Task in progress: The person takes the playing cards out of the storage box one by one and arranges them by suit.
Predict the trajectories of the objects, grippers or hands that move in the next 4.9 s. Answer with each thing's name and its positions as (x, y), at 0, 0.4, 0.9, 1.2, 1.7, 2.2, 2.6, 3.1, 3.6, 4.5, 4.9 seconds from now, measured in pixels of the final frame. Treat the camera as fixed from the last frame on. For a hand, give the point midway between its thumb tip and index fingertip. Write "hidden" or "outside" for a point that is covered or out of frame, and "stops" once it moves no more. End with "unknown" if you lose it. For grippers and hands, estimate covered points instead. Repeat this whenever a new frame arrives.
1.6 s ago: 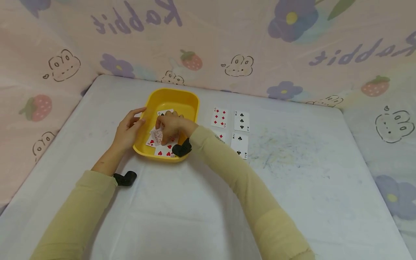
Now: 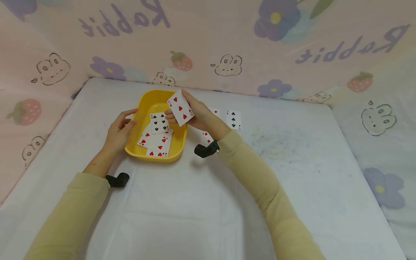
three of hearts card: (181, 108) (202, 114) (222, 117) (233, 117) (246, 119) (254, 122) stops
right hand: (175, 96) (199, 105) (220, 111) (234, 111) (248, 112) (256, 114) (257, 116) (256, 115) (235, 107) (166, 112) (149, 121)

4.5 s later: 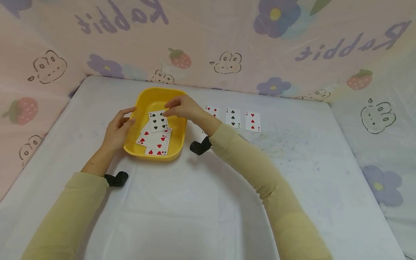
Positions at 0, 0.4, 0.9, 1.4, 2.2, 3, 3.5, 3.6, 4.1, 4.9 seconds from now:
four of hearts card: (145, 136) (145, 136) (144, 138) (144, 136) (153, 130) (173, 118) (203, 124) (208, 126) (235, 132) (255, 143)
right hand: (165, 110) (148, 119) (141, 130) (143, 136) (145, 121) (168, 106) (200, 111) (206, 113) (235, 119) (255, 132)

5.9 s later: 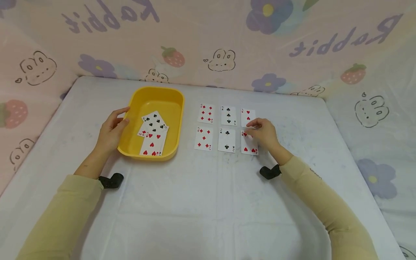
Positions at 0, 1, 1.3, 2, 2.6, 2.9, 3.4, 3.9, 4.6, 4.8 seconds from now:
six of spades card: (154, 123) (154, 123) (154, 123) (154, 123) (151, 124) (151, 123) (152, 121) (156, 107) (201, 101) (216, 100)
right hand: (250, 129) (186, 105) (170, 103) (149, 115) (147, 117) (150, 119) (154, 113) (159, 97) (205, 89) (220, 88)

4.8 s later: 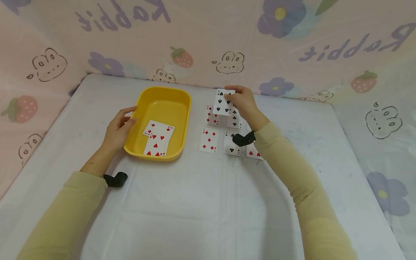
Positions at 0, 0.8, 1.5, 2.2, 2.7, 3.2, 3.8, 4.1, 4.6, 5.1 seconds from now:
six of spades card: (224, 103) (264, 107) (279, 119) (278, 125) stops
right hand: (227, 90) (267, 95) (284, 108) (280, 117) (271, 109) (236, 96) (188, 97) (172, 106) (157, 125) (157, 134)

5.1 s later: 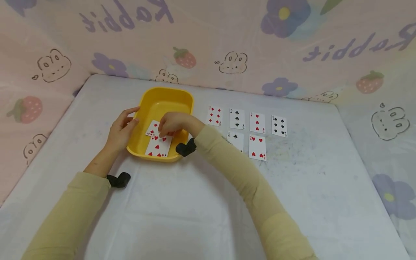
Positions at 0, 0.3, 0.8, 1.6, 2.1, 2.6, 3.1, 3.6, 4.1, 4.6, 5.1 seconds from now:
two of spades card: hidden hidden (163, 144) (164, 121) (184, 110) (214, 110) (243, 116) (260, 126) (278, 137) (285, 146) (282, 149)
right hand: (160, 135) (161, 136) (159, 133) (164, 109) (185, 95) (217, 96) (247, 103) (265, 113) (284, 124) (290, 133) (287, 139)

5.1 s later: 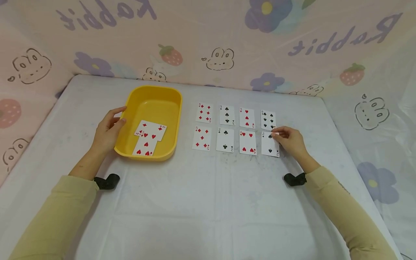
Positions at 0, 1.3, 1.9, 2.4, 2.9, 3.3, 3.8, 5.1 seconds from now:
right hand: (276, 133) (245, 126) (204, 119) (168, 114) (147, 120) (142, 127) (143, 135) (147, 144)

